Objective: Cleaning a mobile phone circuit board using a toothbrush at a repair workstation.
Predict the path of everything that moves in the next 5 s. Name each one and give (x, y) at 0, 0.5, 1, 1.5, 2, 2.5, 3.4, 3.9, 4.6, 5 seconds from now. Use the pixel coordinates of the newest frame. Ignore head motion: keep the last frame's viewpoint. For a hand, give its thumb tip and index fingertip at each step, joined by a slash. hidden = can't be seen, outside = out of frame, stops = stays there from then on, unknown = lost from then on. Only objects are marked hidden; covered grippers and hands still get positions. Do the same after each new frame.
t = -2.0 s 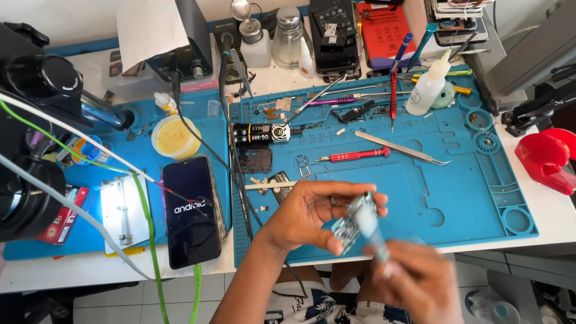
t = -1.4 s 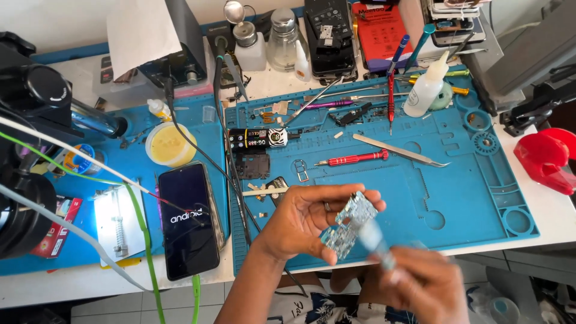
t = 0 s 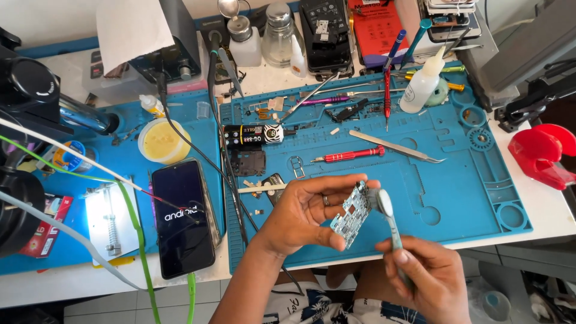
small phone circuit board: (352, 216) (353, 214) (351, 191) (351, 191) (353, 192) (337, 180) (338, 204) (343, 206) (345, 206) (345, 212)
grey-green toothbrush: (397, 241) (420, 225) (375, 258) (373, 246) (374, 217) (359, 236) (378, 237) (379, 224) (375, 230) (358, 261)
left hand: (343, 250)/(363, 178) (344, 252)/(361, 175) (361, 224)/(351, 160) (361, 222)/(349, 159) (364, 221)/(352, 161) (352, 212)/(331, 150) (326, 225)/(352, 168) (335, 229)/(347, 174) (337, 231)/(354, 172) (326, 251)/(352, 180)
right hand: (398, 250)/(379, 245) (421, 229)/(398, 224) (372, 274)/(381, 234) (373, 258)/(376, 219) (374, 230)/(377, 193) (361, 250)/(353, 212) (382, 256)/(375, 222) (375, 239)/(382, 208) (373, 240)/(375, 210) (358, 284)/(352, 249)

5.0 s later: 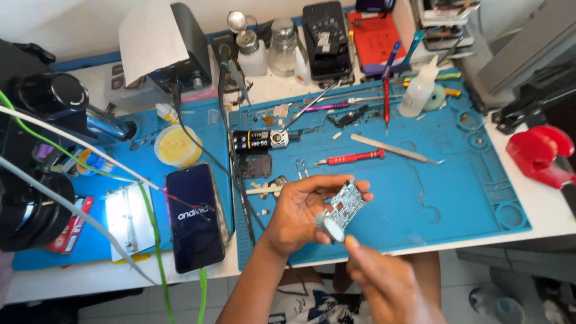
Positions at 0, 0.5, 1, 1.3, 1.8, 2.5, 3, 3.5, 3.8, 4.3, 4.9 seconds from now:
grey-green toothbrush: (360, 258) (364, 259) (368, 249) (382, 226) (376, 230) (374, 236) (365, 266) (372, 251) (383, 230) (372, 249) (382, 226)
left hand: (325, 242)/(351, 178) (331, 242)/(353, 181) (331, 237)/(351, 177) (332, 232)/(344, 174) (331, 235)/(345, 172) (327, 235)/(346, 172) (323, 245)/(348, 178) (320, 237)/(344, 175) (336, 239)/(350, 178) (324, 244)/(349, 180) (335, 236)/(346, 178)
right hand: (360, 281)/(353, 246) (353, 278)/(350, 238) (370, 260)/(359, 233) (382, 237)/(383, 205) (377, 243)/(374, 208) (377, 246)/(371, 213) (369, 276)/(357, 240) (376, 259)/(365, 226) (385, 243)/(387, 203) (378, 263)/(366, 227) (385, 238)/(387, 200)

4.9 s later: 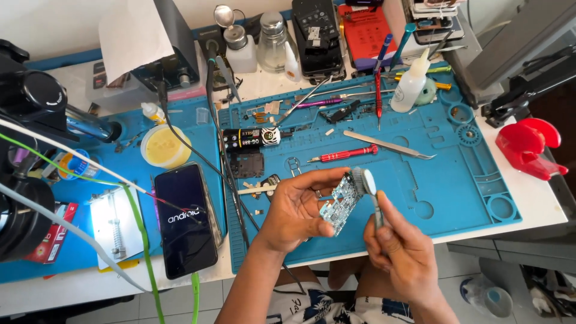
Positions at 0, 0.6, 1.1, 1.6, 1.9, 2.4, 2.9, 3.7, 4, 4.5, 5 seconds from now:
grey-green toothbrush: (380, 221) (365, 263) (370, 258) (376, 237) (381, 228) (373, 235) (366, 259) (373, 240) (373, 232) (371, 235) (362, 251)
left hand: (333, 232)/(343, 172) (325, 247)/(351, 179) (326, 245)/(351, 180) (335, 243)/(354, 181) (341, 241)/(351, 180) (332, 241)/(351, 180) (325, 246)/(351, 181) (323, 236)/(347, 173) (333, 236)/(344, 172) (338, 225)/(349, 177) (328, 227)/(342, 176)
right hand: (382, 233)/(384, 194) (375, 279)/(364, 241) (373, 269)/(356, 233) (384, 245)/(370, 212) (388, 243)/(388, 204) (380, 247)/(372, 209) (367, 268)/(352, 267) (377, 249)/(371, 214) (374, 245)/(376, 209) (377, 250)/(381, 210) (373, 269)/(361, 227)

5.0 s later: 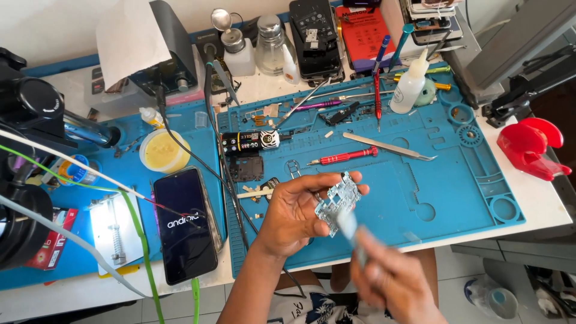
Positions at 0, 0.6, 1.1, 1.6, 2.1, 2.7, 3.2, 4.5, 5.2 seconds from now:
small phone circuit board: (337, 204) (343, 215) (335, 208) (336, 208) (339, 204) (341, 214) stops
grey-green toothbrush: (362, 255) (376, 237) (374, 235) (378, 229) (379, 227) (364, 273) (370, 259) (377, 235) (382, 228)
left hand: (326, 232)/(339, 180) (330, 246)/(347, 188) (324, 237)/(342, 177) (326, 233)/(338, 177) (327, 228)/(337, 173) (322, 250)/(345, 172) (329, 247)/(350, 173) (338, 242)/(344, 170) (338, 240)/(344, 168)
right hand: (373, 273)/(360, 231) (374, 258)/(364, 220) (379, 244)/(368, 207) (382, 240)/(378, 203) (383, 240)/(383, 203) (372, 284)/(355, 249) (378, 274)/(363, 234) (377, 247)/(376, 213) (385, 239)/(380, 203)

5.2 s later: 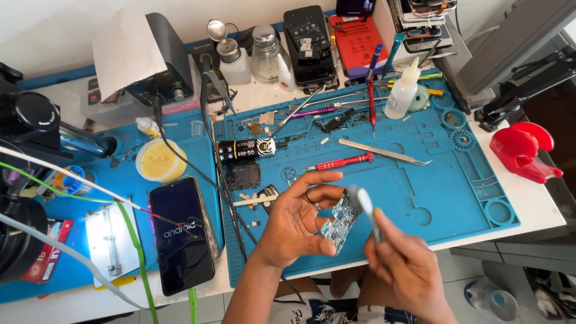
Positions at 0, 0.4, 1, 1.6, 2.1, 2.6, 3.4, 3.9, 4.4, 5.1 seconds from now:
small phone circuit board: (340, 221) (342, 229) (346, 240) (338, 226) (345, 220) (344, 217) (341, 224) stops
grey-green toothbrush: (378, 236) (369, 264) (380, 257) (361, 272) (389, 252) (389, 237) (384, 223) (386, 217) (384, 219) (375, 245)
left hand: (334, 249)/(339, 176) (331, 262)/(352, 193) (337, 272)/(358, 203) (323, 261)/(347, 191) (346, 252)/(350, 187) (347, 251)/(345, 178) (342, 254)/(347, 188) (343, 253)/(346, 187) (342, 256)/(345, 190) (336, 260)/(344, 188)
right hand: (381, 246)/(376, 211) (373, 271)/(361, 242) (381, 269)/(377, 229) (364, 285)/(356, 251) (382, 251)/(381, 217) (373, 232)/(360, 211) (363, 212)/(369, 193) (366, 208)/(370, 188) (363, 209)/(366, 190) (355, 230)/(355, 211)

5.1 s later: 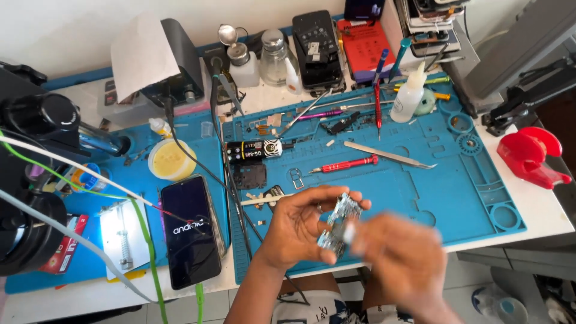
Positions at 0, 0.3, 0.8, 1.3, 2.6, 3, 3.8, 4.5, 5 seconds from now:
small phone circuit board: (339, 225) (341, 228) (343, 229) (344, 233) (341, 232) (348, 237) (343, 233) (339, 223) (338, 226)
grey-green toothbrush: (373, 248) (382, 227) (386, 227) (384, 234) (360, 272) (384, 233) (384, 237) (404, 249) (400, 226)
left hand: (334, 261)/(344, 192) (339, 260)/(345, 195) (343, 261)/(347, 195) (342, 265)/(344, 181) (327, 265)/(338, 180) (341, 268)/(347, 185) (337, 265)/(340, 179) (330, 259)/(331, 175) (329, 261)/(331, 176)
right hand: (354, 233)/(354, 214) (360, 219)/(365, 196) (364, 217)/(369, 197) (360, 224)/(364, 209) (335, 273)/(339, 249) (364, 230)/(371, 212) (363, 228)/(368, 216) (389, 243)/(398, 222) (385, 216)/(391, 200)

